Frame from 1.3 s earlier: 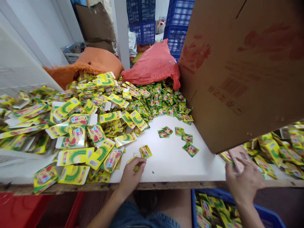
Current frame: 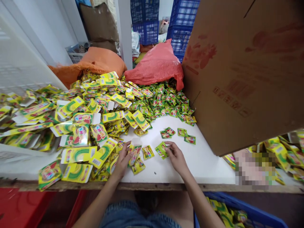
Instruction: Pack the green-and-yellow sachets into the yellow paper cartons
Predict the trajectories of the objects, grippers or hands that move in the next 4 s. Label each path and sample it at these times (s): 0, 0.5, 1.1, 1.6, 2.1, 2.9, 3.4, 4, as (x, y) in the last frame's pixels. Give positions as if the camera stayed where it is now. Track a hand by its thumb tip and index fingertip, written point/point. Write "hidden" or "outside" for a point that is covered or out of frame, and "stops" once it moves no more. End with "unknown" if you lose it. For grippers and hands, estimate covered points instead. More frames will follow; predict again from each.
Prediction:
yellow paper carton: (134, 154) (133, 153) (132, 153) (135, 155) (144, 160) (146, 161) (148, 164) (150, 163)
green sachet: (162, 150) (156, 148) (149, 150) (154, 147) (151, 147) (152, 151) (151, 155) hidden
left hand: (132, 151)/(132, 142) (132, 151)/(129, 141) (134, 152)/(133, 143) (143, 157)/(141, 158) (151, 166)/(149, 166) (153, 166)/(151, 168) (156, 170)/(154, 173) (158, 168)/(157, 171)
right hand: (166, 148)/(165, 143) (159, 148)/(156, 143) (149, 152)/(143, 146) (153, 149)/(151, 143) (151, 149)/(150, 145) (154, 154)/(152, 148) (153, 157)/(150, 155) (156, 156)/(149, 155)

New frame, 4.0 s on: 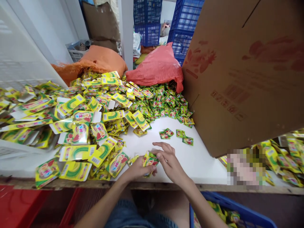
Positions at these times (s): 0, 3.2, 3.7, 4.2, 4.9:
pink smartphone: (244, 169) hidden (245, 178) (246, 177) (241, 173)
left hand: (158, 167)/(156, 171) (153, 162)/(151, 155) stops

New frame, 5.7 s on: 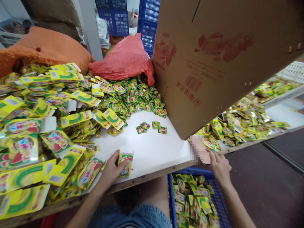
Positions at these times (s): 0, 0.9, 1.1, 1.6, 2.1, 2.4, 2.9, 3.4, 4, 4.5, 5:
pink smartphone: (201, 150) (202, 149) (202, 149) (200, 152) (201, 147) (201, 141) stops
left hand: (129, 161)/(127, 156) (128, 160)/(126, 156) (129, 160)/(127, 157) (129, 159)/(126, 153) (128, 159)/(123, 148) stops
right hand: (212, 153)/(207, 150) (199, 156)/(210, 148) (199, 156)/(211, 149) (196, 159)/(215, 156) (197, 153)/(212, 148) (198, 147)/(210, 140) (198, 148)/(210, 143) (213, 151)/(209, 144) (210, 151)/(210, 144) (209, 151)/(210, 144) (207, 147)/(209, 143)

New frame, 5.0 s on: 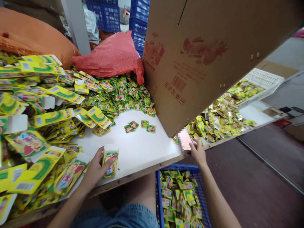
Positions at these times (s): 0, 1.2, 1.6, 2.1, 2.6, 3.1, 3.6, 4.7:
left hand: (114, 157)/(110, 148) (114, 158)/(110, 148) (115, 157)/(110, 148) (114, 157)/(109, 148) (114, 158)/(109, 148) (114, 158)/(109, 147) (114, 158)/(110, 147) (116, 163)/(116, 148)
right hand: (191, 143)/(193, 140) (185, 143)/(193, 138) (186, 148)/(190, 143) (185, 150)/(188, 145) (185, 149)/(191, 144) (184, 147)/(192, 143) (182, 145)/(191, 141) (123, 166)/(123, 156)

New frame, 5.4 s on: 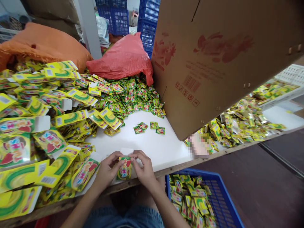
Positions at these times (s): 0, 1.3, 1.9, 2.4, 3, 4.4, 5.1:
yellow paper carton: (125, 167) (120, 171) hidden hidden hidden hidden hidden
yellow paper carton: (85, 174) (85, 174) (91, 171) (99, 167) (93, 167) (112, 166) (114, 167)
yellow sachet: (102, 173) (102, 173) (102, 173) (102, 173) (102, 173) (111, 154) (108, 159)
green sachet: (139, 129) (139, 129) (139, 129) (138, 129) (138, 137) (125, 148) (119, 155)
green sachet: (143, 126) (143, 126) (143, 126) (143, 126) (136, 139) (136, 136) (136, 136)
left hand: (124, 161)/(124, 159) (121, 164)/(124, 163) (100, 165)/(96, 154) (105, 167)/(99, 154) (97, 164)/(93, 155) (116, 170)/(109, 152) (117, 170)/(110, 153)
right hand: (133, 160)/(129, 158) (127, 162)/(124, 161) (180, 168)/(178, 165) (140, 134)/(140, 130) (141, 140)/(142, 132) (119, 153)/(122, 144) (116, 160)/(114, 157)

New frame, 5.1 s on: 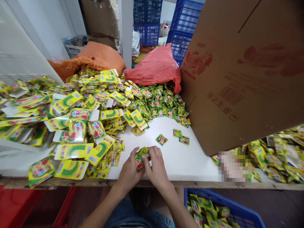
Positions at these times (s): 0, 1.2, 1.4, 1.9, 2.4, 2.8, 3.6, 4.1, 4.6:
yellow paper carton: (141, 162) (140, 165) (140, 167) (139, 168) (140, 166) (160, 170) hidden hidden hidden
yellow sachet: hidden hidden hidden hidden hidden hidden hidden (147, 133) (160, 138)
left hand: (144, 166)/(139, 148) (140, 161)/(137, 152) (142, 161)/(142, 161) (140, 160)/(142, 158) (141, 157)/(142, 157) (135, 159)/(136, 150) (126, 151)/(121, 143) (127, 151)/(122, 143) (129, 152)/(126, 145)
right hand: (146, 156)/(144, 153) (149, 158)/(150, 154) (147, 160)/(144, 160) (145, 161)/(143, 158) (146, 158)/(143, 158) (171, 163)/(165, 162) (144, 141)/(142, 138) (146, 135)/(148, 133) (161, 141)/(163, 135)

